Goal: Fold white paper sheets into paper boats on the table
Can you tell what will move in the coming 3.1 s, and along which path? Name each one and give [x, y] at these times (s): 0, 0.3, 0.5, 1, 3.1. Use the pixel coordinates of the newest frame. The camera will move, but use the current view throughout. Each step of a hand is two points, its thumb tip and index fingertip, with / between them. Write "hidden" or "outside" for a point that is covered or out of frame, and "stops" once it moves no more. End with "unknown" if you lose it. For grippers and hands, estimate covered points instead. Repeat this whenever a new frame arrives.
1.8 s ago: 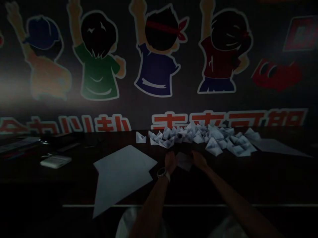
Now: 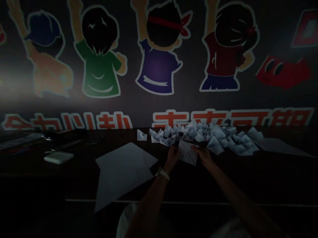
left hand: [181, 148]/[176, 151] [184, 150]/[184, 148] [183, 149]/[184, 152] [183, 150]/[183, 155] [181, 148]/[181, 149]
right hand: [192, 147]/[193, 148] [193, 146]/[192, 146] [192, 146]/[192, 147] [187, 151]/[186, 150] [195, 150]/[194, 150]

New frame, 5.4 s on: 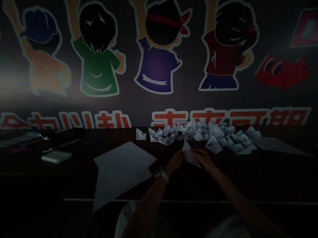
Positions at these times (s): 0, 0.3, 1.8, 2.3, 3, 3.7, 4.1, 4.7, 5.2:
white folded paper boat: [190, 155] [193, 159] [184, 148] [181, 146] [183, 146] [187, 153] [191, 154] [190, 154] [188, 151]
left hand: [186, 152]/[187, 155] [189, 155]/[191, 157] [180, 147]/[181, 152] [178, 145]/[178, 152] [185, 150]/[182, 145] [188, 154]/[188, 146] [186, 154]/[188, 147] [188, 154]/[189, 150] [182, 147]/[186, 151]
right hand: [190, 150]/[189, 153] [189, 149]/[188, 152] [187, 153]/[185, 156] [189, 150]/[189, 156] [187, 154]/[187, 158] [189, 155]/[187, 149] [196, 150]/[192, 148] [193, 153]/[189, 151] [193, 149]/[189, 145]

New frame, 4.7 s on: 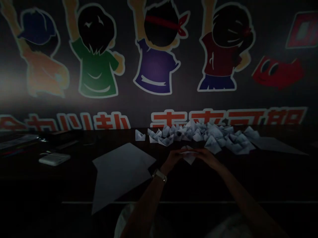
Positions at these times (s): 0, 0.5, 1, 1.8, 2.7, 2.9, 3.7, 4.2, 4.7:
white folded paper boat: [189, 155] [187, 152] [188, 155] [190, 157] [183, 153] [187, 150] [185, 157] [188, 157] [188, 155]
left hand: [187, 155]/[188, 151] [181, 148]/[185, 151] unknown
right hand: [192, 154]/[189, 152] [192, 150]/[188, 146] [193, 151]/[191, 151] [196, 155]/[195, 154] [189, 155]/[188, 155] [188, 155]/[188, 149] [189, 156]/[186, 152] [198, 154]/[195, 154] [202, 156]/[197, 154]

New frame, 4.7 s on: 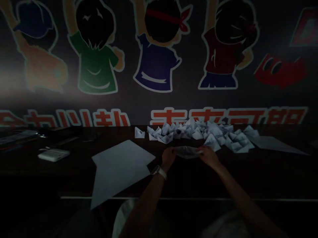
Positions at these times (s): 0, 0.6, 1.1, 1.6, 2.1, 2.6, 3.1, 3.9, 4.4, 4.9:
white folded paper boat: [187, 153] [189, 153] [193, 156] [191, 156] [192, 159] [188, 156] [185, 156] [186, 156] [191, 158] [190, 159]
left hand: [174, 151]/[177, 150] [181, 156]/[182, 150] [187, 157]/[189, 152] [187, 161]/[188, 160] [178, 149]/[183, 148] [188, 161]/[190, 152] [184, 159]/[185, 156] [181, 156]/[182, 153] [183, 155]/[183, 154] [184, 155]/[183, 152]
right hand: [201, 154]/[196, 151] [193, 156]/[187, 152] [190, 158]/[189, 155] [191, 151]/[193, 159] [197, 158]/[194, 159] [193, 158]/[191, 158] [191, 157]/[189, 156] [190, 153]/[188, 150] [197, 158]/[194, 153] unknown

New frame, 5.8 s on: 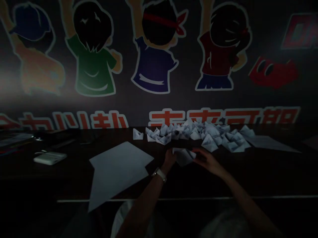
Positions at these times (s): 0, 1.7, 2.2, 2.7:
white folded paper boat: [183, 157] [196, 141] hidden hidden
white paper sheet: [118, 173] [133, 175] [194, 161] [187, 158]
left hand: [176, 154]/[179, 150] [138, 185]/[142, 180] [186, 148]/[182, 144] unknown
right hand: [195, 160]/[192, 152] [189, 160]/[187, 154] [203, 148]/[190, 152] [202, 146]/[190, 150]

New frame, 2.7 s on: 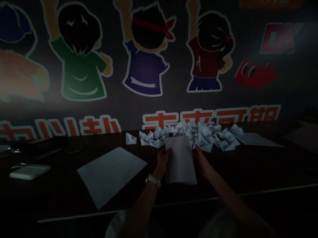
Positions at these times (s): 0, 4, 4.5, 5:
white paper sheet: [180, 160] [182, 153] [182, 153] [189, 152]
right hand: [194, 147]/[184, 152] [187, 158]/[186, 155] [187, 158]/[186, 155] [193, 159]/[192, 153]

